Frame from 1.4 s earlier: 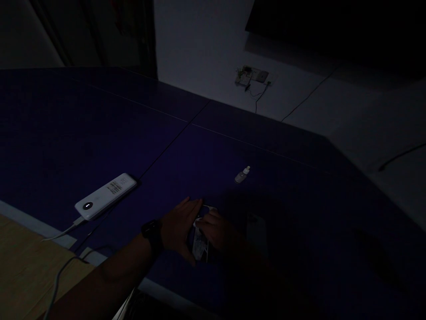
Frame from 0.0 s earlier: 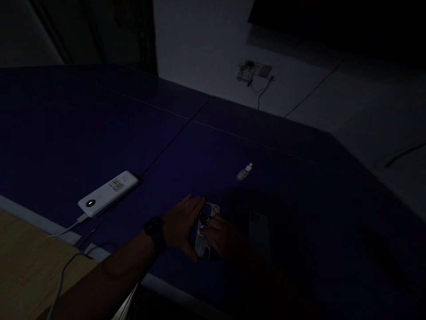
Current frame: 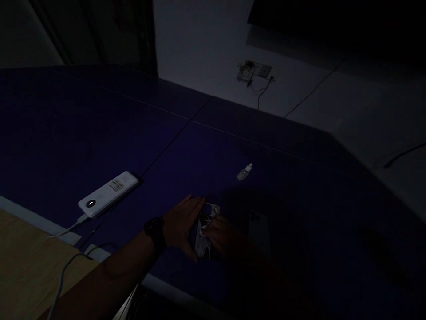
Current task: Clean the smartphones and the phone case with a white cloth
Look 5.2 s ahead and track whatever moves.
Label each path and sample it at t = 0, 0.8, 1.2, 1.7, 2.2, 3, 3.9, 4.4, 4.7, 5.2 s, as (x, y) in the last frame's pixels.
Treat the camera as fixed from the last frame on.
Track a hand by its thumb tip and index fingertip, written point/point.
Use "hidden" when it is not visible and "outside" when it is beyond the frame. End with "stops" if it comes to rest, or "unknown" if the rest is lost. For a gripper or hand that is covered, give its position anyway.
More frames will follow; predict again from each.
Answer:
white cloth: (203, 231) (206, 230) (205, 236) (207, 247) (196, 252) (209, 242) (210, 236) (211, 246) (212, 223) (210, 250)
right hand: (204, 239)/(200, 241) (207, 237)/(203, 241) (203, 244)/(202, 248) (204, 250)/(204, 255) (199, 255)/(196, 258) (212, 245)/(211, 248) (212, 240)/(212, 244) (212, 251)/(212, 254) (213, 228)/(214, 233) (211, 257)/(212, 260)

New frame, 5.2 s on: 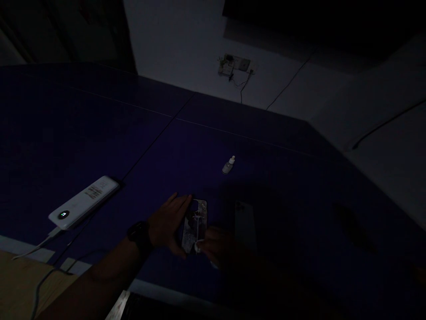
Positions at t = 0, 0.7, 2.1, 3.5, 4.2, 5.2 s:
white cloth: (198, 245) (200, 238) (200, 240) (191, 228) (190, 225) (184, 247)
right hand: (200, 251)/(201, 254) (201, 243)/(202, 247) (200, 247)/(203, 250) (191, 235)/(192, 237) (188, 231)/(191, 235) (183, 251)/(185, 253)

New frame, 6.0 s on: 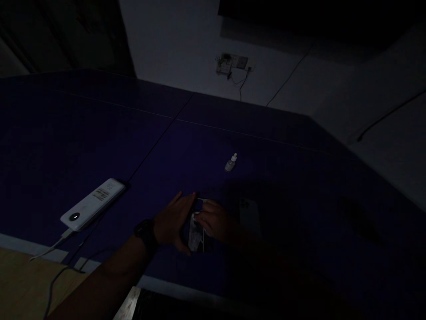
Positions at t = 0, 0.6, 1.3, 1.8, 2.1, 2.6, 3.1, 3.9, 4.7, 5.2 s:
patterned phone case: (199, 227) (199, 227) (198, 228) (199, 227) (201, 225) (206, 227) (206, 229) (212, 233) stops
white cloth: (196, 217) (196, 218) (195, 208) (191, 221) (191, 244) (211, 239) (218, 246) (218, 214) (219, 226) (215, 223)
left hand: (192, 258)/(196, 195) (193, 258)/(196, 195) (193, 260)/(196, 195) (192, 259)/(197, 196) (191, 256)/(197, 195) (199, 270)/(202, 197) (199, 284)/(202, 198) (207, 280)/(219, 204) (204, 280)/(213, 203) (206, 282)/(214, 202)
right hand: (195, 220)/(198, 225) (195, 220)/(200, 227) (195, 210)/(198, 216) (191, 224)/(193, 230) (192, 248)/(195, 253) (210, 239)/(206, 244) (216, 246)/(213, 249) (220, 217)/(212, 217) (220, 229)/(213, 230) (222, 225)/(209, 217)

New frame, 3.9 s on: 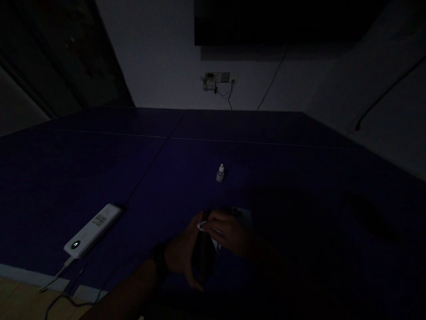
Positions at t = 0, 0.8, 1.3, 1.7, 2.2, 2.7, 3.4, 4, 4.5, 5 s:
white cloth: (205, 228) (206, 240) (205, 238) (205, 232) (211, 218) (212, 227) (206, 230) (207, 225) (207, 233) (208, 241)
left hand: (201, 301)/(208, 218) (200, 302)/(202, 216) (201, 303)/(203, 216) (201, 304)/(203, 216) (201, 304)/(205, 214) (202, 306)/(208, 214) (200, 310)/(205, 215) unknown
right hand: (206, 231)/(200, 232) (206, 244)/(200, 245) (212, 239)/(198, 232) (213, 237)/(198, 230) (214, 231)/(206, 228) (219, 236)/(207, 223) (209, 241)/(199, 232) (216, 235)/(201, 227) (215, 243)/(199, 234) (216, 243)/(200, 238)

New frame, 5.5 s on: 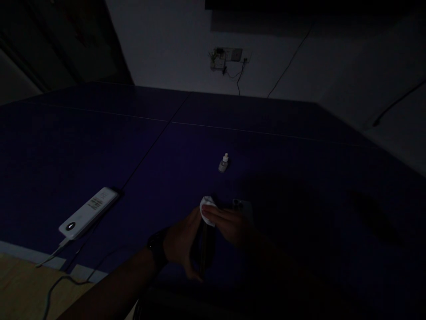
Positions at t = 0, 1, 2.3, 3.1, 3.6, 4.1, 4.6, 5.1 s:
patterned phone case: (205, 239) (204, 244) (205, 242) (206, 241) (204, 241) (204, 239) (204, 240) (203, 248)
white cloth: (208, 211) (205, 229) (206, 232) (205, 228) (203, 242) (200, 263) (202, 261) (203, 236)
left hand: (200, 293)/(207, 209) (199, 292)/(205, 208) (198, 289)/(202, 206) (198, 287)/(202, 206) (198, 284)/(202, 206) (198, 286)/(201, 205) (197, 286)/(201, 206) (198, 299)/(204, 213)
right hand: (214, 228)/(200, 222) (213, 236)/(197, 230) (212, 255)/(197, 247) (212, 250)/(197, 243) (211, 259)/(195, 253) (207, 280)/(192, 270) (210, 273)/(193, 266) (211, 256)/(195, 248)

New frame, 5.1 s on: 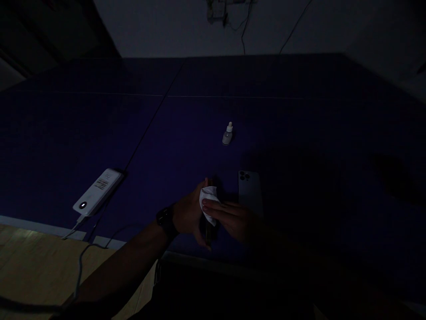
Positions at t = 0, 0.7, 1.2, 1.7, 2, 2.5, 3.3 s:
white cloth: (209, 204) (210, 215) (213, 197) (209, 215) (212, 199) (209, 221) (212, 184)
left hand: (209, 255)/(209, 182) (213, 243)/(208, 178) (210, 249)/(209, 178) (212, 242)/(207, 176) (210, 248)/(208, 177) (213, 239)/(207, 176) (210, 248)/(216, 181)
right hand: (218, 220)/(202, 214) (218, 229)/(203, 225) (219, 218)/(204, 211) (220, 228)/(202, 224) (220, 220)/(203, 215) (218, 234)/(202, 230) (220, 196)/(204, 194)

